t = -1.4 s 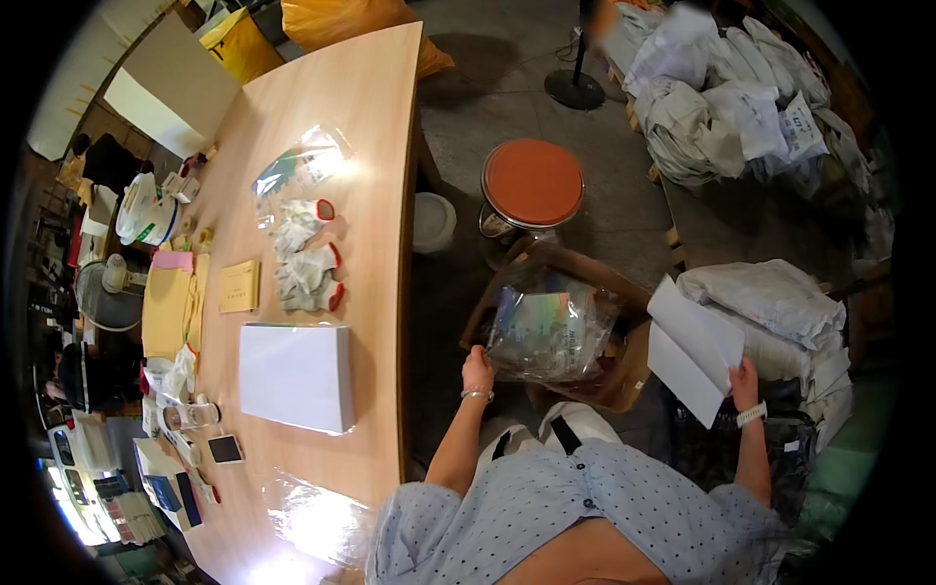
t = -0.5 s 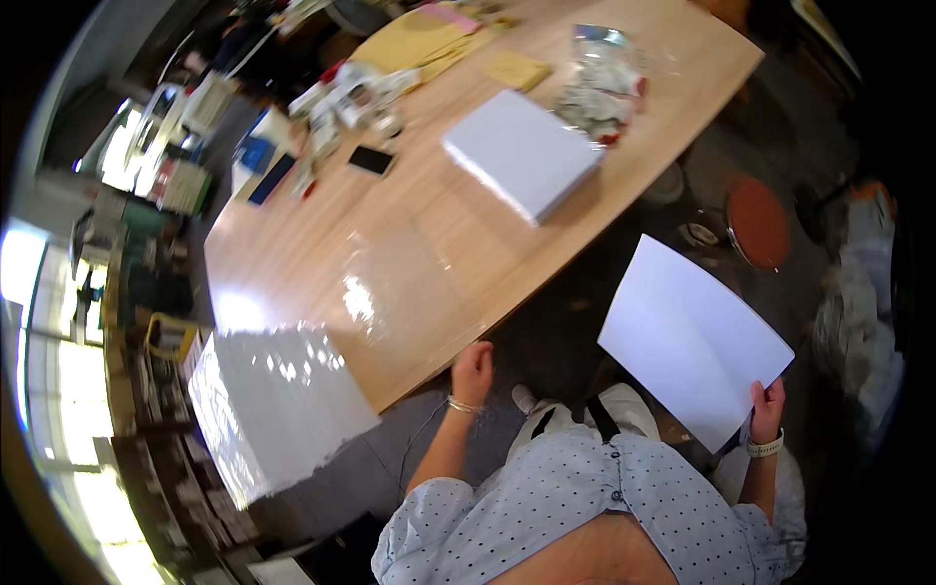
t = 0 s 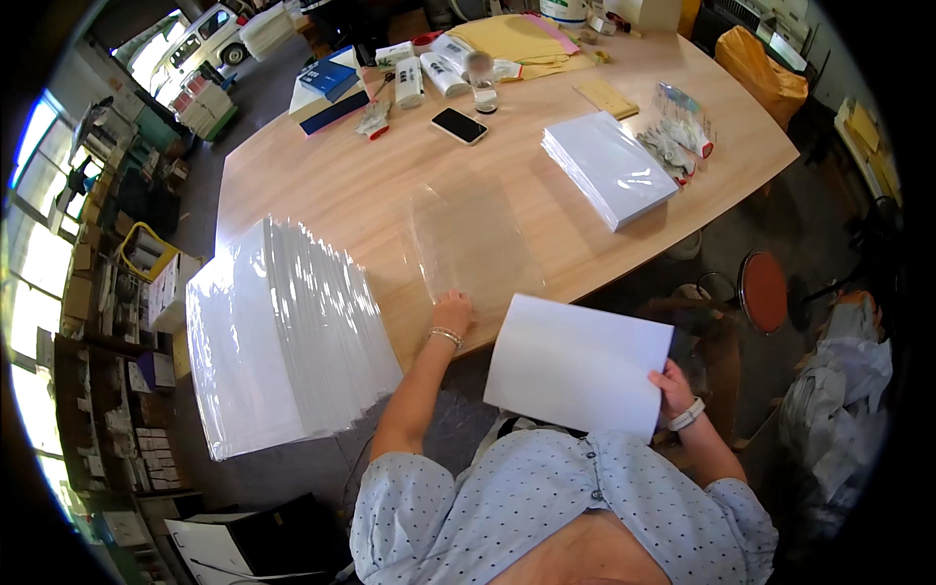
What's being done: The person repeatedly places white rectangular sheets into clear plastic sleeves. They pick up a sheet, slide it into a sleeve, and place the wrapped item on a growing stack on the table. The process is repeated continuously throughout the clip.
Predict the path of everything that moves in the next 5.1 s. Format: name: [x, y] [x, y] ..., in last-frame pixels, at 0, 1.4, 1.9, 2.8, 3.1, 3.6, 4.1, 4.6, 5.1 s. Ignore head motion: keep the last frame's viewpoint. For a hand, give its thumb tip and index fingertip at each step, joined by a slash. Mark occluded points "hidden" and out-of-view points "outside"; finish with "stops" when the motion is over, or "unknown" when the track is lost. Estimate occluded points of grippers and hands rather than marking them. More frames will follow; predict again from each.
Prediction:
white paper sheets: [579, 366] [551, 315] [556, 309] [561, 315] [524, 286] [511, 282] [505, 287] stops
clear plastic sleeve: [471, 246] [464, 237] [463, 234] [496, 252] [517, 280] [510, 284] [508, 288] [501, 287] [501, 285]
left hand: [464, 307]/[462, 307] [463, 299]/[456, 309] [472, 296]/[468, 306] [532, 325]/[556, 319] [566, 364]/[564, 353] [506, 373]/[512, 369] [495, 378]/[509, 376] [498, 376]/[491, 373] [482, 364]/[490, 364]
right hand: [652, 374]/[647, 359] [610, 340]/[610, 330] [612, 338]/[612, 325] [614, 355]/[617, 340] [566, 329]/[570, 323] [537, 355]/[537, 350] [709, 253]/[707, 253] [589, 320]/[589, 313] [583, 304]/[589, 298]

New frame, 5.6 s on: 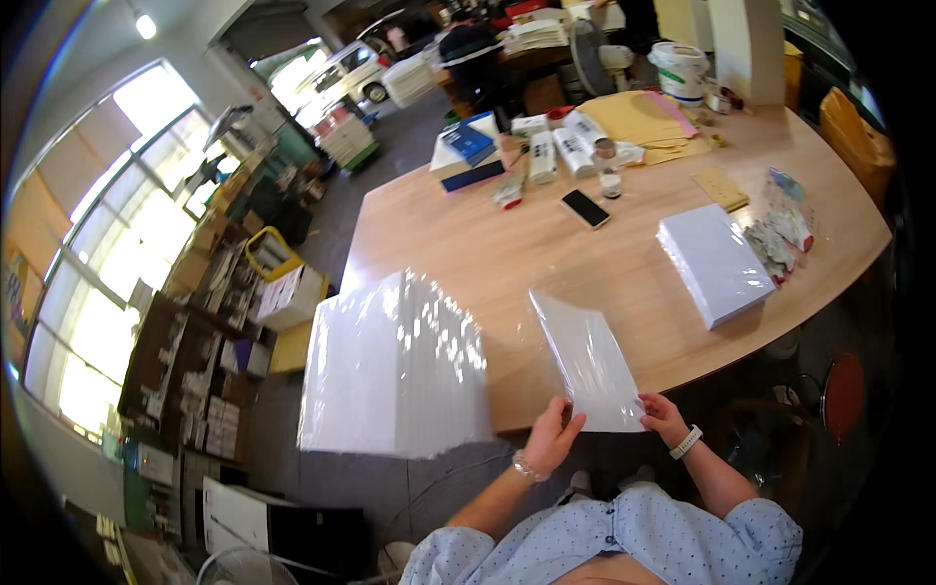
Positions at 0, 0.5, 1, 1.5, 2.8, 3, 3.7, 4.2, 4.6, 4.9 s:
white paper sheets: [589, 363] [341, 363] [351, 356] stops
clear plastic sleeve: [589, 363] [341, 363] [351, 356] stops
white paper sheets: [715, 260] [715, 260] [715, 260] [718, 256] [720, 292] [723, 298] [808, 547] [782, 503] [707, 445] [640, 445]
printed plastic wrapper: [715, 260] [715, 260] [715, 260] [721, 255] [726, 282] [728, 285] [784, 456] [770, 458] [756, 460] [742, 461]
left hand: [580, 415]/[572, 406] [291, 432]/[294, 416] [449, 461]/[439, 451] [711, 288]/[716, 278] [661, 261]/[654, 259] [664, 267]/[658, 274] [745, 431]/[748, 426] [694, 437]/[706, 428] [563, 381]/[564, 374] [572, 374]/[569, 370]
right hand: [641, 421]/[639, 397] [384, 429]/[380, 406] [702, 309]/[701, 306] [720, 304]/[720, 303] [754, 329]/[748, 333] [758, 338]/[754, 339] unknown

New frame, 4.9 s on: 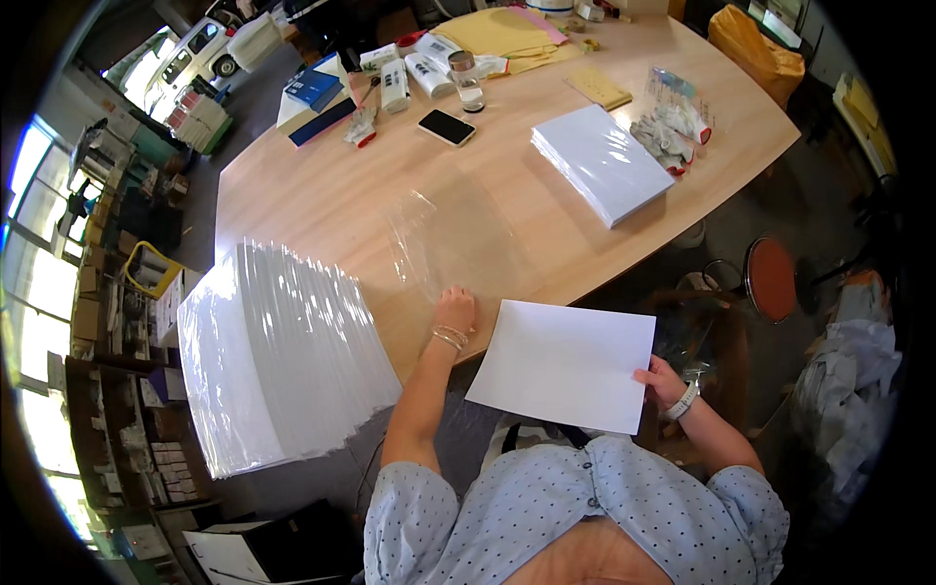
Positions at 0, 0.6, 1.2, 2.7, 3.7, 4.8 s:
white paper sheets: [565, 364] [552, 349] [548, 313] [506, 272] [507, 282] [505, 281]
clear plastic sleeve: [456, 241] [463, 246] [458, 245] [503, 273] stops
left hand: [468, 304]/[463, 300] [464, 304]/[462, 297] [454, 306]/[455, 309] [540, 353]/[542, 346] [492, 382]/[491, 377] [488, 362]/[490, 361]
right hand: [636, 370]/[627, 361] [628, 364]/[620, 349] [614, 342]/[609, 333] [552, 315]/[548, 315] [700, 351]/[698, 337] [580, 307]/[580, 298]

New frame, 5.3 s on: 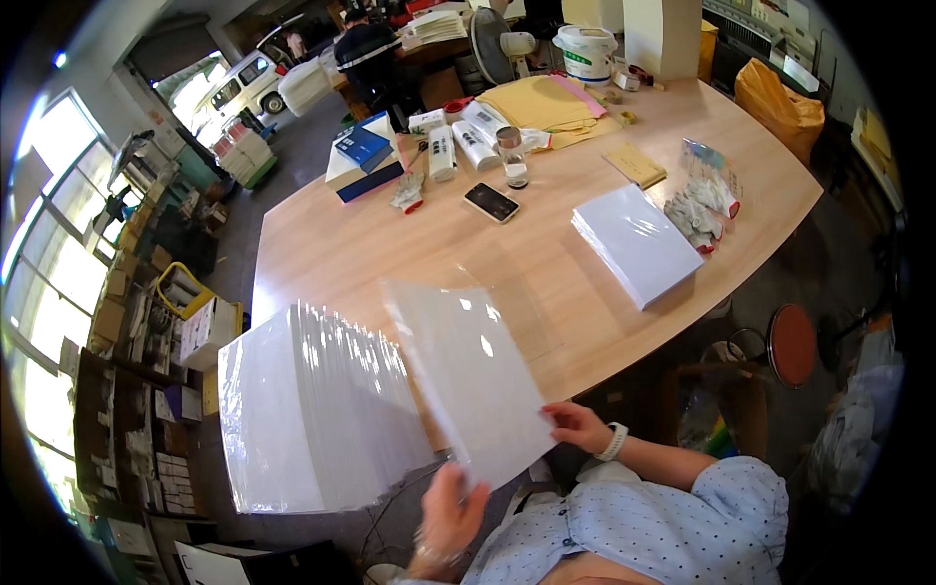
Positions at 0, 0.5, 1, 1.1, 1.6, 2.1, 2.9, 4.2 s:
white paper sheets: [468, 380] [253, 420] [265, 392] stops
clear plastic sleeve: [468, 380] [251, 420] [265, 392] stops
left hand: [485, 485]/[466, 475] [240, 515]/[227, 496] [222, 516]/[199, 509] [219, 488]/[193, 476] [237, 494]/[207, 481] [455, 447]/[442, 441] [518, 484]/[518, 479] [633, 294]/[629, 292]
right hand: [553, 435]/[543, 411] [317, 481]/[307, 471] [504, 309]/[500, 310] [534, 269]/[525, 259] [516, 227]/[506, 219] [576, 223]/[566, 215] [656, 305]/[651, 290] [655, 289]/[654, 284]

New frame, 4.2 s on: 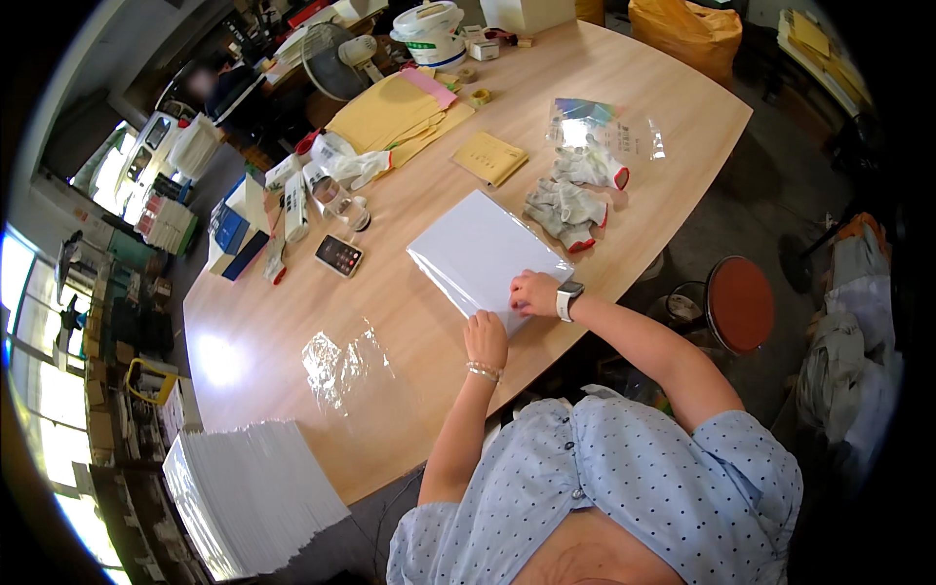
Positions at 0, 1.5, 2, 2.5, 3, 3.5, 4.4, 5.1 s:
white paper sheets: [486, 260] [481, 264] [487, 269] [483, 267] [489, 264] [540, 302] [728, 539] [693, 468]
printed plastic wrapper: [486, 260] [481, 264] [487, 269] [483, 267] [489, 264] [537, 301] [652, 417] hidden
left hand: [497, 323]/[492, 322] [508, 326]/[503, 300] [521, 339]/[513, 318] [512, 332]/[508, 321] [515, 308]/[511, 306] [447, 291]/[439, 282] [606, 387]/[603, 385] [538, 458]/[538, 448]
right hand: [523, 312]/[521, 306] [545, 310]/[542, 307] [539, 327]/[530, 325] [521, 314]/[517, 314] [534, 302]/[533, 308] [600, 344]/[602, 336] [736, 581]/[740, 572] [737, 514]/[740, 497]

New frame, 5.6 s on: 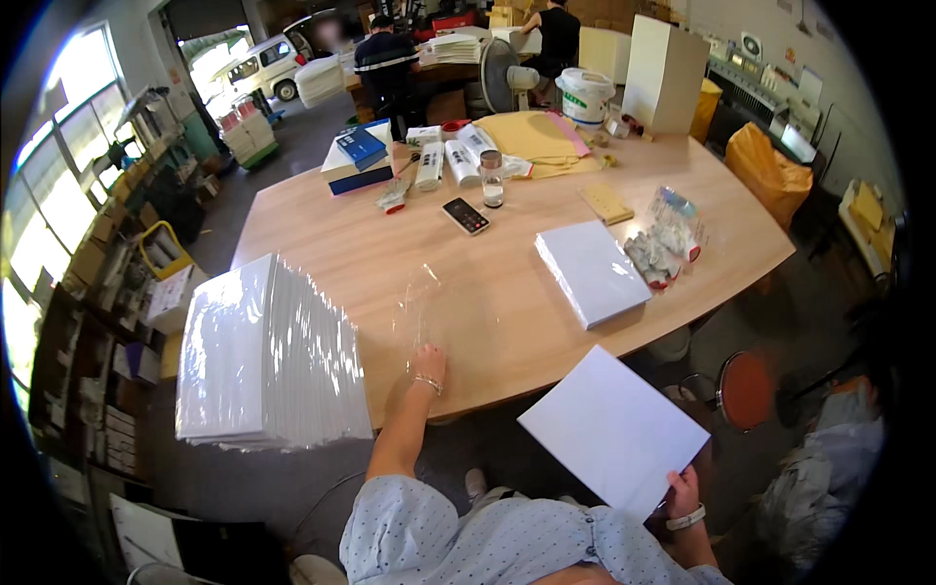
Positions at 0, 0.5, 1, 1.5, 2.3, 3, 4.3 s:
white paper sheets: [614, 429] [559, 428] [540, 413] [555, 419] [525, 394] [520, 393] [480, 359]
clear plastic sleeve: [450, 325] [447, 331] [454, 316] [456, 315] [457, 316] [464, 317] [479, 361]
left hand: [439, 354]/[436, 351] [441, 387]/[436, 385] [461, 371]/[461, 374] [455, 363]/[449, 362] [430, 375]/[418, 374] [492, 390]/[496, 386] [482, 441]/[486, 438]
right hand: [672, 473]/[672, 459] [619, 473]/[621, 456] [605, 440]/[603, 425] [618, 438]/[614, 427] [583, 417]/[581, 409] [570, 433]/[570, 421] [510, 417]/[508, 418]

